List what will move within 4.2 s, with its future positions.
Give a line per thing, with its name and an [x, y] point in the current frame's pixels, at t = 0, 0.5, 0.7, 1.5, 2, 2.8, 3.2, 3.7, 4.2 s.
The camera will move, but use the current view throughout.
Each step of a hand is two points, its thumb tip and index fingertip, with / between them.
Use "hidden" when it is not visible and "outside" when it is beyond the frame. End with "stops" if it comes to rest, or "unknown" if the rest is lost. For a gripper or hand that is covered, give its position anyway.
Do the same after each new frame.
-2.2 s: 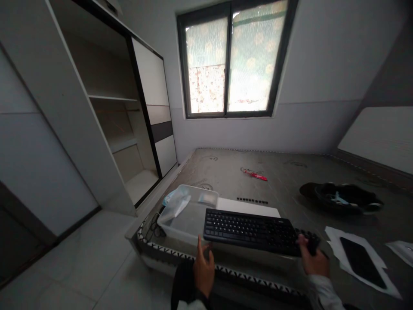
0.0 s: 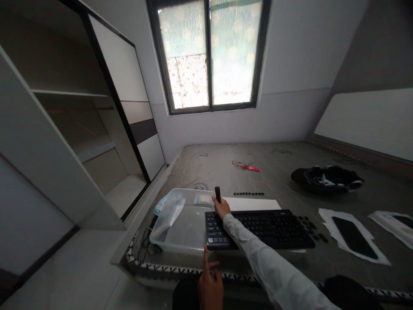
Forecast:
small black handheld tool: [218, 195] [219, 201] [216, 203] [226, 200] [234, 197] [228, 216] [229, 222] [243, 211] [244, 219]
right hand: [213, 196]/[216, 205] [213, 200]/[216, 209] [211, 206]/[214, 213] unknown

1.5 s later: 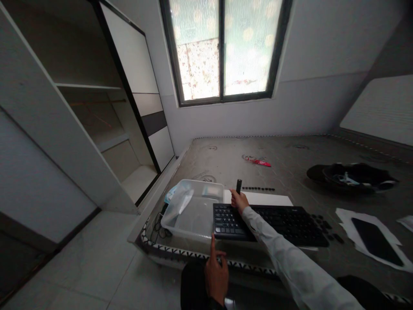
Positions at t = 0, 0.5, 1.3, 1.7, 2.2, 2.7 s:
small black handheld tool: [235, 192] [243, 190] [236, 208] [236, 214] [251, 204] [252, 212]

